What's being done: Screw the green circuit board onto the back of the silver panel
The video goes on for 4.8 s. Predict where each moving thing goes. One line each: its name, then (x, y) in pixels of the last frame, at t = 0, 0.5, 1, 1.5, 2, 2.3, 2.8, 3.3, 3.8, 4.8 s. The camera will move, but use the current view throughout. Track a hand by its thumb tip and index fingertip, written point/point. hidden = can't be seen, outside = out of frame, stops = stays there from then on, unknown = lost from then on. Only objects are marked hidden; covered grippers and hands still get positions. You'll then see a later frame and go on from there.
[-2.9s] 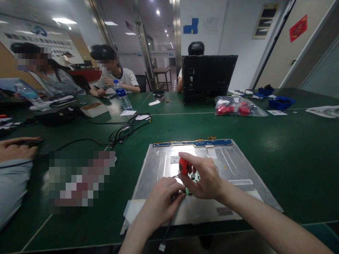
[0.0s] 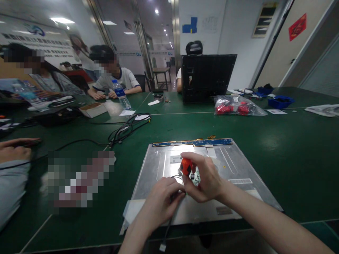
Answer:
orange-handled screwdriver: (186, 169) (185, 168) (187, 169) (194, 160) (212, 134) (223, 133) (227, 137) stops
left hand: (180, 194)/(185, 198) (180, 194)/(186, 197) (181, 194)/(186, 196) (180, 195)/(184, 194) (173, 180)/(176, 182) (170, 173)/(173, 171) (180, 158)/(178, 159) (182, 157)/(180, 159) (185, 156)/(185, 158) (204, 159)/(210, 163)
right hand: (187, 179)/(181, 156) (184, 176)/(181, 157) (184, 175)/(184, 156) (189, 166)/(193, 147) (208, 134)/(215, 121) (218, 131)/(222, 124) (225, 130)/(227, 129) (222, 133)/(224, 130) stops

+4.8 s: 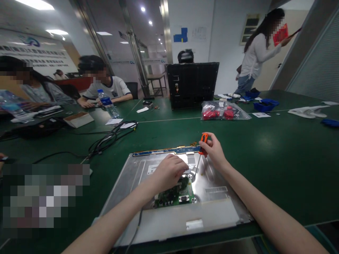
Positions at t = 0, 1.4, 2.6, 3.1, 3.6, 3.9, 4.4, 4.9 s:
orange-handled screwdriver: (203, 145) (202, 145) (195, 152) (194, 152) stops
left hand: (182, 169)/(187, 173) (187, 175)/(187, 181) (186, 175)/(190, 174) (187, 175)/(188, 180) stops
right hand: (199, 142)/(203, 137) (198, 142)/(202, 136) (190, 155)/(192, 140) (189, 156)/(191, 140) (188, 157)/(190, 141) (189, 157)/(191, 140) (191, 156)/(191, 140) (191, 157)/(189, 138)

